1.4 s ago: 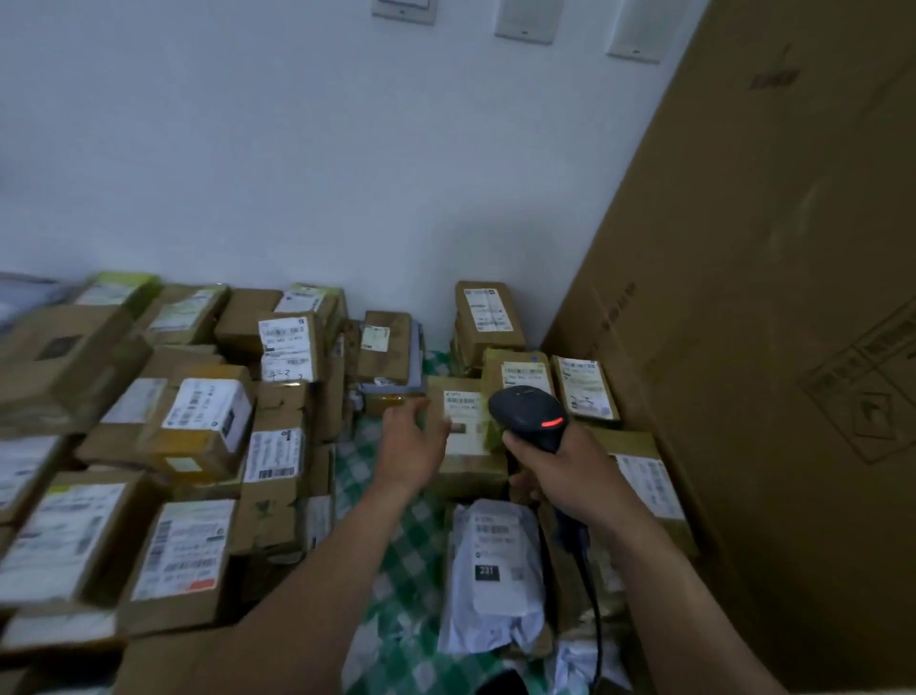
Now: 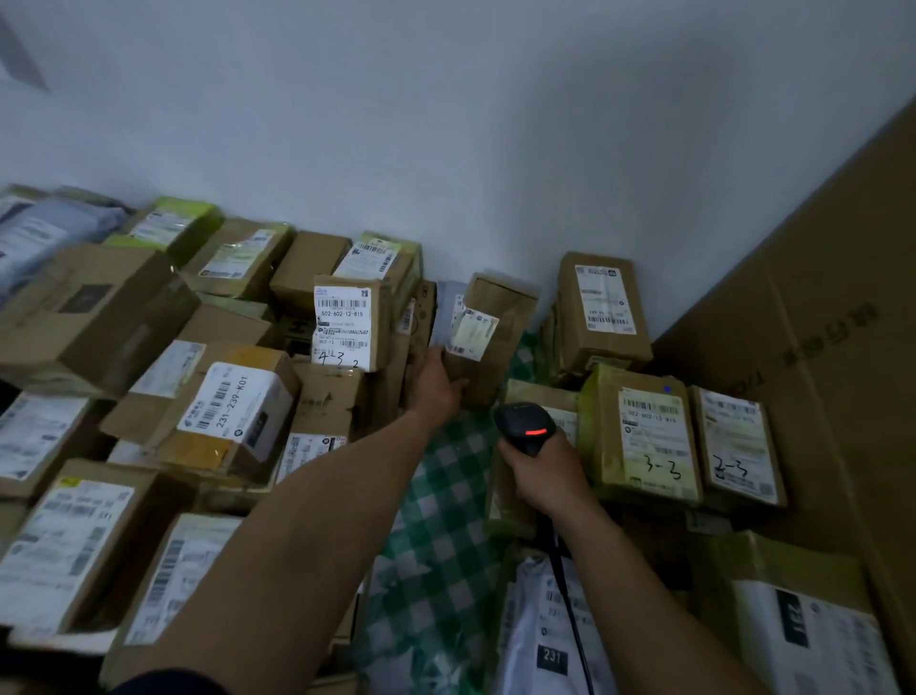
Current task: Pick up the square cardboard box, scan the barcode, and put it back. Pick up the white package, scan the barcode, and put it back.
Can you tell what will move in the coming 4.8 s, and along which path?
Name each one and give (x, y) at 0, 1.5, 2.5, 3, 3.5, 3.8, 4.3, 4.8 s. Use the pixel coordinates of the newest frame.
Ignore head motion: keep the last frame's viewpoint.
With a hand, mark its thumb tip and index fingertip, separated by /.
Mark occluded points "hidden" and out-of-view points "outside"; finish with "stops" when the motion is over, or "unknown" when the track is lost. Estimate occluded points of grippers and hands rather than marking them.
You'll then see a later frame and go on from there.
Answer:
black barcode scanner: (525, 428) (645, 614) (585, 629) (689, 598) (827, 594) (812, 580) (598, 471) (517, 433)
long cardboard box with small label: (487, 338) (480, 530) (439, 470) (541, 414) (630, 399) (652, 421) stops
left hand: (462, 387)/(447, 350) (415, 466)/(457, 420) (411, 402)/(466, 375) (450, 373)/(460, 319) (618, 433)/(581, 390) (648, 457)/(602, 424) (484, 391)/(467, 373) (466, 359)/(444, 332)
right hand: (501, 439)/(518, 427) (589, 650)/(624, 567) (531, 671)/(556, 599) (623, 626)/(650, 558) (761, 606)/(775, 566) (754, 597)/(763, 559) (559, 485)/(575, 451) (487, 446)/(513, 420)

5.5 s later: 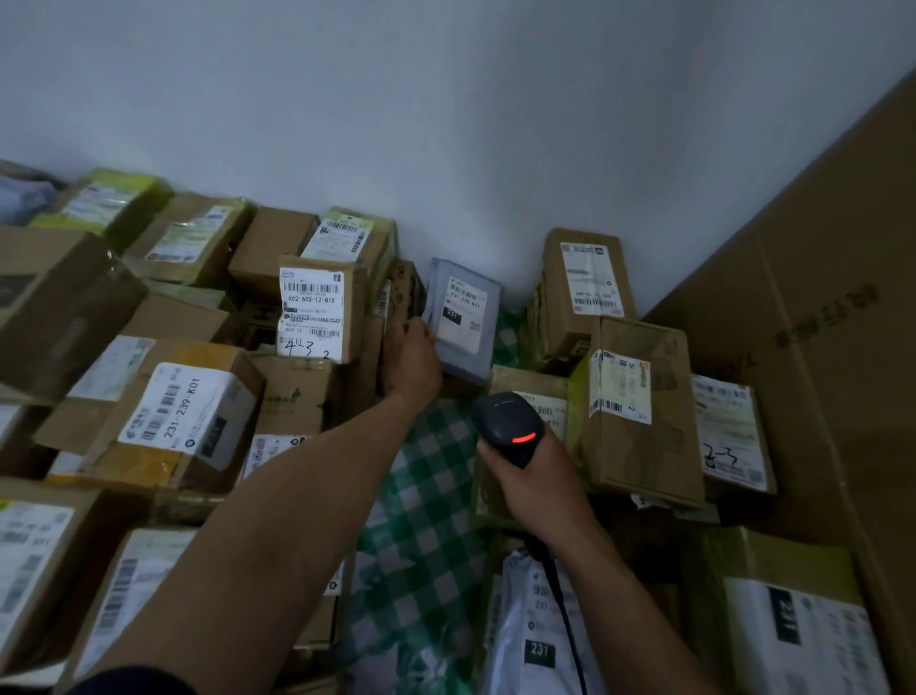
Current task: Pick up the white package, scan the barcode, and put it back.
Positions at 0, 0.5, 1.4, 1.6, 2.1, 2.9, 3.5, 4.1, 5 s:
black barcode scanner: (510, 427) (560, 415) (640, 664) outside outside outside outside (576, 571) (518, 459)
white plastic mailer package: (462, 318) (453, 301) (437, 555) (441, 527) (433, 509) (518, 626) (554, 632) (569, 679) (569, 679)
left hand: (429, 344)/(427, 338) (395, 363)/(398, 369) (399, 602)/(361, 510) (407, 578)/(371, 498) (404, 571)/(368, 506) outside/(462, 629) (509, 677)/(523, 655) (456, 508)/(439, 480) (488, 371)/(430, 325)
right hand: (478, 444)/(502, 417) (515, 424)/(533, 403) (566, 670)/(605, 661) outside outside/(522, 690) outside/(627, 671) outside (534, 589)/(552, 545) (491, 479)/(516, 450)

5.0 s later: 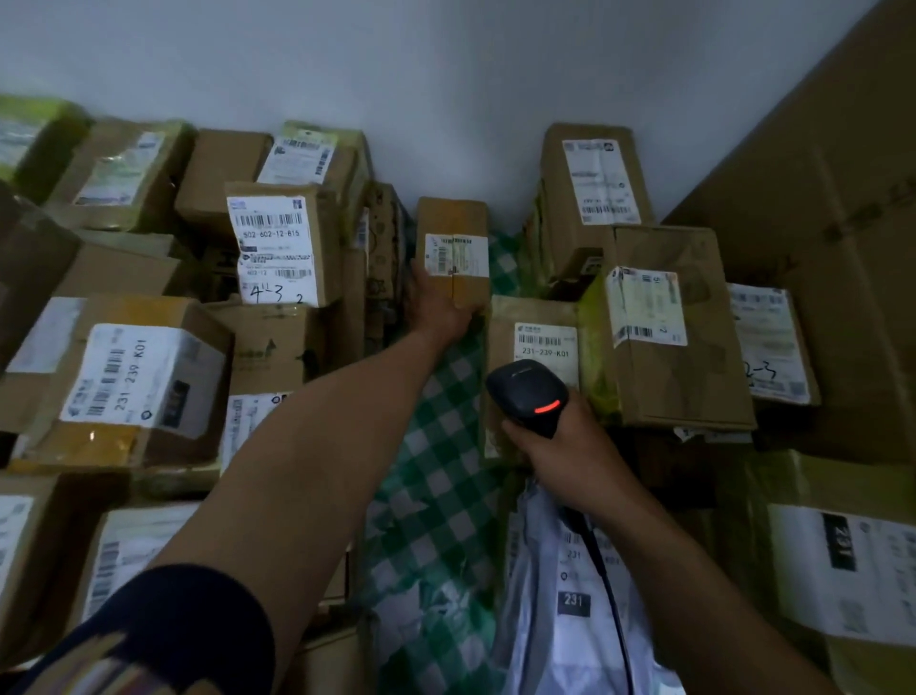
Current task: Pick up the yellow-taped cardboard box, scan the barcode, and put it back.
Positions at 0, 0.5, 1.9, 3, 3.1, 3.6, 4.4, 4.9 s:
black barcode scanner: (528, 397) (530, 398) (619, 690) outside outside outside outside outside
yellow-taped cardboard box: (454, 255) (455, 265) (439, 448) (578, 617) (595, 608) (617, 611) (620, 628) (620, 628)
left hand: (487, 304)/(418, 259) (481, 336)/(406, 287) (390, 568)/(327, 450) outside/(515, 630) outside/(521, 597) outside/(541, 613) outside outside
right hand: (500, 421)/(524, 387) (498, 423)/(524, 395) outside/(593, 636) outside/(677, 665) outside/(677, 685) outside outside outside

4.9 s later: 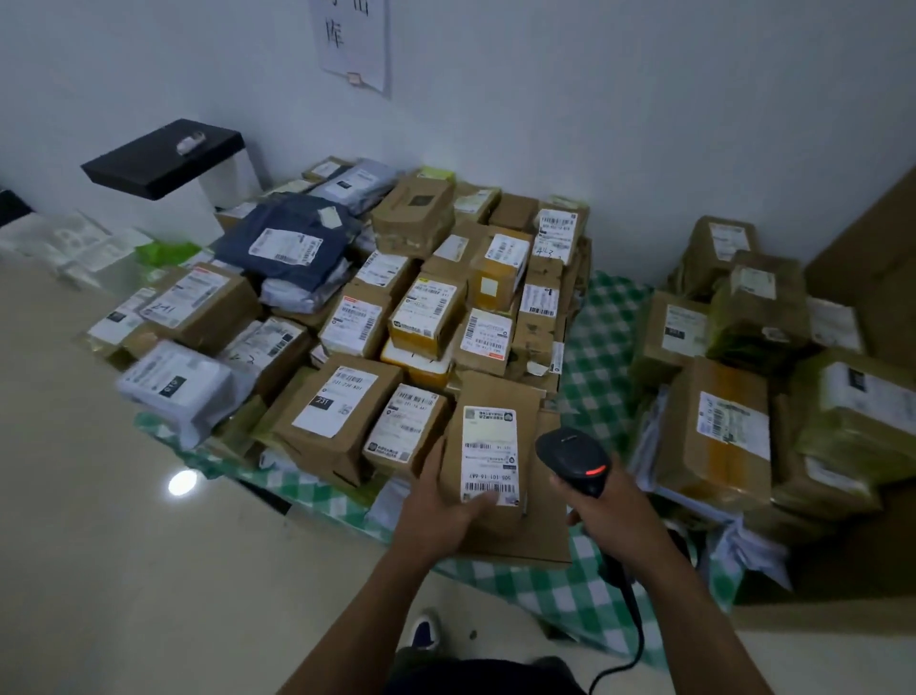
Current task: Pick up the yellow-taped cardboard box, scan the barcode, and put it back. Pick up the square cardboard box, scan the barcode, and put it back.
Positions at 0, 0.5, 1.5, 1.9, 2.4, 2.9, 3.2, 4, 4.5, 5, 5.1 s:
black barcode scanner: (575, 460) (638, 419) (704, 391) (723, 377) (703, 363) (730, 373) (709, 406) (696, 412) (639, 416) (580, 445) (591, 441)
brown cardboard box with large label: (491, 451) (526, 406) (667, 363) (660, 336) (652, 335) (640, 360) (629, 400) (607, 426) (598, 430) stops
wide flat cardboard box: (532, 516) (532, 516) (532, 516) (532, 516) (532, 516) (532, 516) (532, 516) (532, 516) (532, 516) (516, 480) (526, 474)
left hand: (504, 496)/(454, 439) (499, 442)/(479, 374) (613, 396)/(572, 333) (622, 366)/(577, 290) (630, 360)/(583, 293) (622, 377)/(590, 315) (617, 398)/(605, 366) (604, 435)/(578, 392) (544, 425)/(526, 384) (516, 477)/(469, 437) (516, 473)/(476, 426)
right hand: (551, 479)/(565, 455) (602, 430)/(639, 406) (663, 413)/(674, 384) (696, 393)/(705, 375) (679, 377)/(681, 359) (706, 382)/(711, 366) (684, 415)/(692, 402) (677, 419)/(699, 416) (621, 429)/(625, 413) (560, 458)/(568, 442) (572, 452)/(577, 433)

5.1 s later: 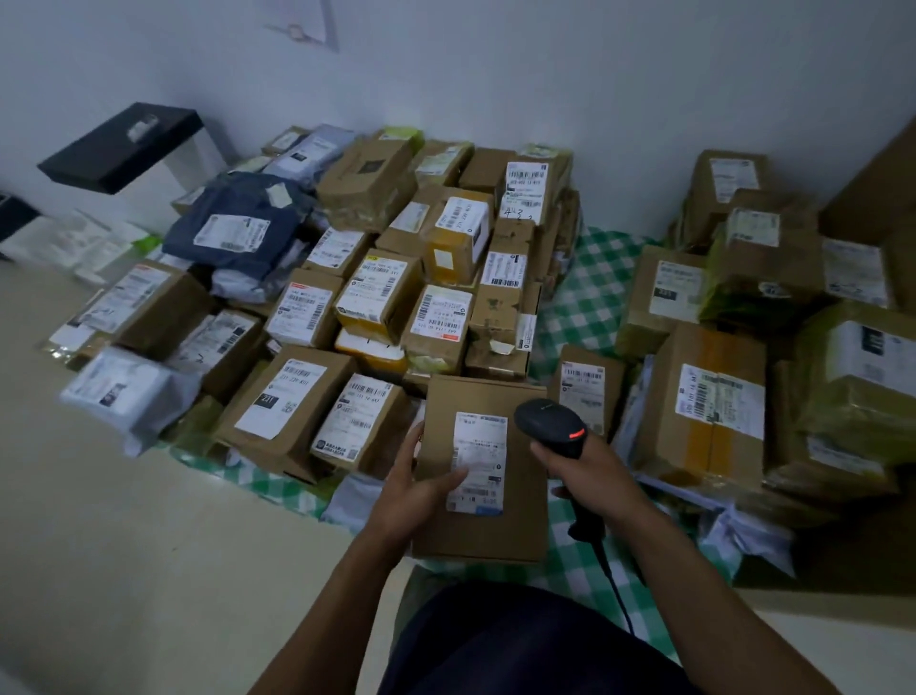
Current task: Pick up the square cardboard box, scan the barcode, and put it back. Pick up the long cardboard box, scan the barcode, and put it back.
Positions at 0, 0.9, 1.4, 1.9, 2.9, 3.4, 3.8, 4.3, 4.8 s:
black barcode scanner: (551, 428) (620, 340) (616, 330) (635, 319) (662, 273) (669, 273) (667, 278) stops
wide flat cardboard box: (481, 467) (506, 254) (511, 246) (511, 244) (616, 205) (628, 221) (630, 231) (632, 242) (634, 249)
left hand: (467, 468)/(428, 417) (505, 317)/(426, 235) (514, 302)/(436, 221) (522, 294)/(444, 217) (601, 231)/(583, 172) (615, 231)/(595, 191) unknown
right hand: (529, 443)/(537, 420) (596, 359)/(596, 338) (586, 347)/(594, 329) (607, 334)/(608, 320) (644, 277)/(646, 271) (650, 279)/(652, 271) (646, 282)/(649, 276) stops

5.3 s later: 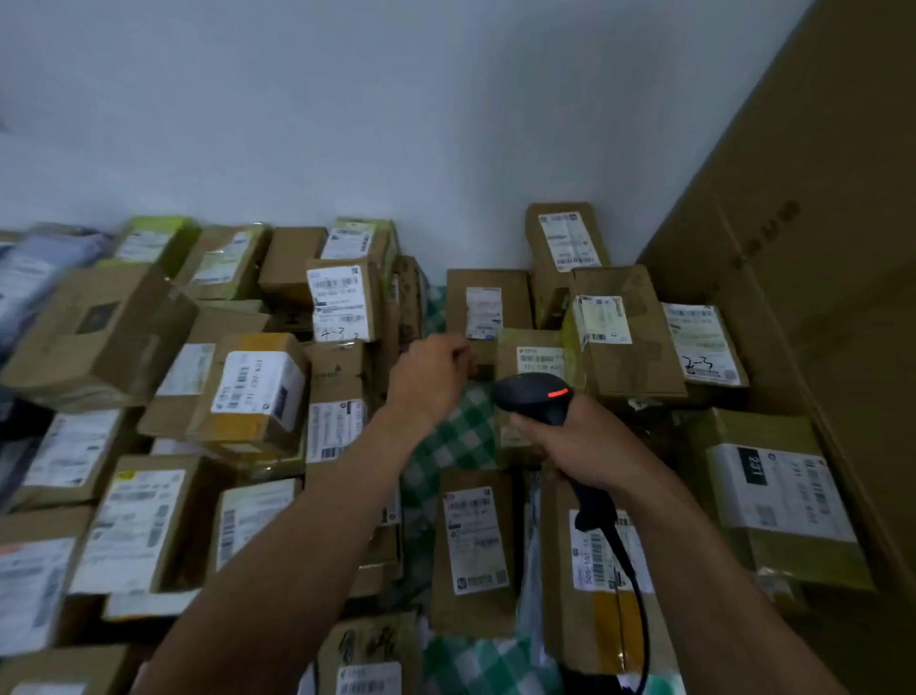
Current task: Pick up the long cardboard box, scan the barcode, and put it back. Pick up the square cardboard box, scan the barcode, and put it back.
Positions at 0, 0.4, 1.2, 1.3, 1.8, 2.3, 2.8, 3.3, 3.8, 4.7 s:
black barcode scanner: (532, 400) (494, 439) (499, 397) (506, 393) (562, 461) (574, 549) (574, 637) (568, 627) (615, 555) (579, 553)
small cardboard box marked 4-3-2: (343, 301) (343, 301) (354, 274) (365, 264) (442, 475) (430, 529) (411, 492) (404, 479) (471, 540) (505, 533)
left hand: (469, 349)/(477, 358) (352, 388)/(330, 341) (395, 308)/(330, 234) (414, 303)/(321, 228) (481, 505)/(411, 435) (450, 577)/(337, 471) (413, 516)/(332, 448) (407, 495)/(319, 433) (468, 547)/(422, 475) (514, 548)/(495, 507)
right hand: (513, 415)/(515, 397) (470, 460)/(472, 439) (473, 409)/(480, 382) (477, 407)/(485, 376) (521, 477)/(530, 428) (533, 586)/(542, 516) (533, 666)/(542, 640) (530, 655)/(537, 629) (585, 581)/(588, 529) (551, 581)/(556, 523)

